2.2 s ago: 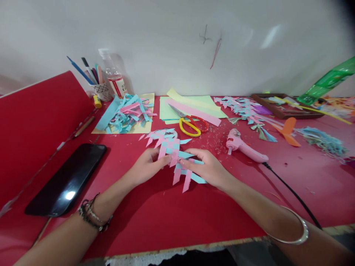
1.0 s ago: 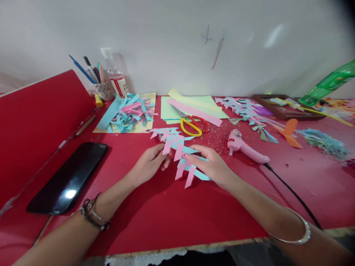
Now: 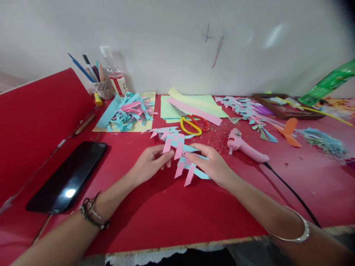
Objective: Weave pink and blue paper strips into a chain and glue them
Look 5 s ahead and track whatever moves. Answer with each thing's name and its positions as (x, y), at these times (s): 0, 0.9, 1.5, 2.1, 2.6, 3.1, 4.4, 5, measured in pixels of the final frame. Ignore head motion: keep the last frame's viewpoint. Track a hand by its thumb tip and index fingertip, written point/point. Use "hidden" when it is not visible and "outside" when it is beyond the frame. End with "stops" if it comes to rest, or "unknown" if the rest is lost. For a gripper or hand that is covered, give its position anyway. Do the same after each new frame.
right hand: (185, 154)/(182, 154) (200, 140)/(189, 141) (195, 151)/(186, 149) (189, 160)/(177, 151) (189, 162)/(178, 158) (190, 155)/(185, 150) (190, 156)/(190, 158) (185, 159)/(178, 152)

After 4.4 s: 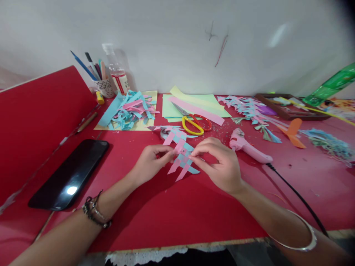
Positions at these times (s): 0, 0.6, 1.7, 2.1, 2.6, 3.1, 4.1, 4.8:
left hand: (177, 152)/(177, 160) (177, 152)/(177, 161) (179, 154)/(176, 165) (179, 153)/(177, 164) (179, 154)/(177, 163) (179, 153)/(177, 163) (180, 156)/(176, 168) (179, 153)/(178, 163)
right hand: (193, 155)/(192, 158) (187, 159)/(180, 151) (201, 149)/(198, 154) (191, 155)/(194, 158) (200, 151)/(202, 163) (190, 157)/(192, 160) (187, 159)/(183, 159) (194, 154)/(196, 154)

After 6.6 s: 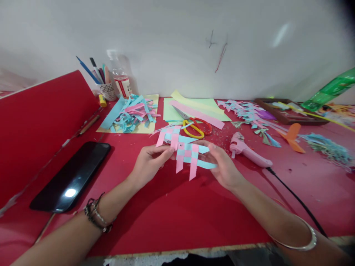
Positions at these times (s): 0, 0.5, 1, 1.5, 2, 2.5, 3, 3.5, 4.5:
pink and blue woven paper chain: (182, 148) (182, 150) (182, 151) (180, 153) (184, 170) (188, 172) (183, 181) (184, 184) (198, 145)
left hand: (174, 149)/(176, 158) (179, 154)/(181, 157) (182, 156)/(184, 157) (180, 157)/(179, 160) (183, 171)/(180, 177) (173, 149)/(177, 164) (174, 148)/(172, 159) (170, 145)/(174, 159) (170, 151)/(162, 125)
right hand: (205, 145)/(192, 147) (190, 156)/(186, 157) (187, 159)/(186, 160) (185, 161)/(185, 164) (191, 153)/(183, 160) (187, 160)/(183, 157) (183, 176)/(177, 174) (183, 168)/(180, 170) (202, 136)/(197, 132)

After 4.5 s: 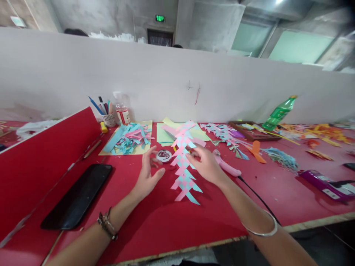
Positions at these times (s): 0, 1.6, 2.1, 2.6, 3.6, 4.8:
pink and blue woven paper chain: (183, 161) (159, 171) (158, 172) (158, 172) (159, 181) (154, 177)
paper tassel with string loop: hidden hidden hidden (272, 156) (172, 174) (163, 166)
left hand: (164, 167)/(158, 148) (161, 162)/(154, 154) (160, 162)/(154, 154) (161, 162)/(154, 154) (157, 160)/(158, 161) (164, 168)/(167, 163)
right hand: (185, 155)/(182, 152) (279, 166)/(276, 168) (278, 164)/(273, 165) (276, 149)/(273, 151) (182, 154)/(183, 154) (166, 167)/(167, 167)

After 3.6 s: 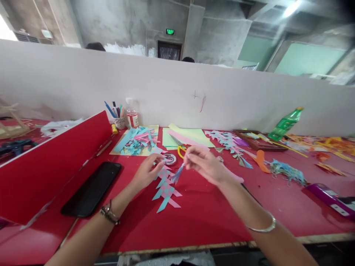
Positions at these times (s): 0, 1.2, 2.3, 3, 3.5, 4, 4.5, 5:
pink and blue woven paper chain: (165, 180) (161, 174) stops
pink hot glue gun: (233, 174) (233, 174) (233, 174) (233, 174) (230, 162) (202, 193) (197, 192) (196, 194)
paper tassel with string loop: (178, 174) (169, 167) hidden (142, 197) (137, 204) (120, 207) stops
left hand: (164, 161)/(165, 162) (170, 169)/(173, 165) (171, 176)/(168, 177) (147, 197)/(152, 197) (146, 198)/(152, 195) (150, 204)/(156, 202) (151, 205)/(157, 204) (152, 206)/(158, 205)
right hand: (188, 156)/(188, 156) (171, 168)/(172, 168) (176, 175)/(176, 174) (233, 172)/(235, 168) (232, 171)/(233, 165) (197, 203)/(206, 205) (198, 201)/(204, 204) (198, 202)/(203, 203)

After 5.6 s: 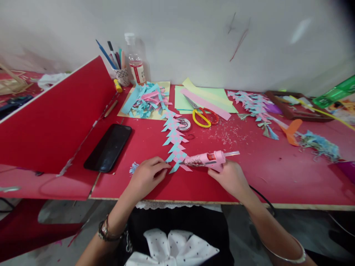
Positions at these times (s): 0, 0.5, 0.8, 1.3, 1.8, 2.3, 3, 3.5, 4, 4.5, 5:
pink and blue woven paper chain: (175, 142) (175, 142) (175, 142) (175, 142) (175, 142) (176, 143) (175, 153) (176, 155) (174, 159) stops
pink hot glue gun: (209, 160) (210, 158) (219, 154) (250, 143) (252, 148) stops
paper tassel with string loop: (134, 168) (135, 169) (135, 168) (149, 170) (181, 174) (207, 165) (232, 165) (234, 167) (225, 172) (223, 173) (222, 173)
left hand: (165, 169)/(171, 168) (167, 173)/(175, 171) (166, 171)/(173, 169) (161, 165)/(164, 157) (182, 165)/(180, 155) (168, 153)/(180, 145) (182, 175)/(184, 160) (188, 178)/(188, 161) (191, 177)/(192, 163) (196, 182)/(203, 171) (200, 187)/(205, 173)
right hand: (211, 167)/(214, 168) (210, 167)/(214, 168) (214, 162)/(219, 164) (251, 150)/(255, 145) (176, 185)/(172, 161) (212, 167)/(202, 167) (226, 164)/(223, 163) (229, 165)/(224, 165) (217, 171)/(212, 172) stops

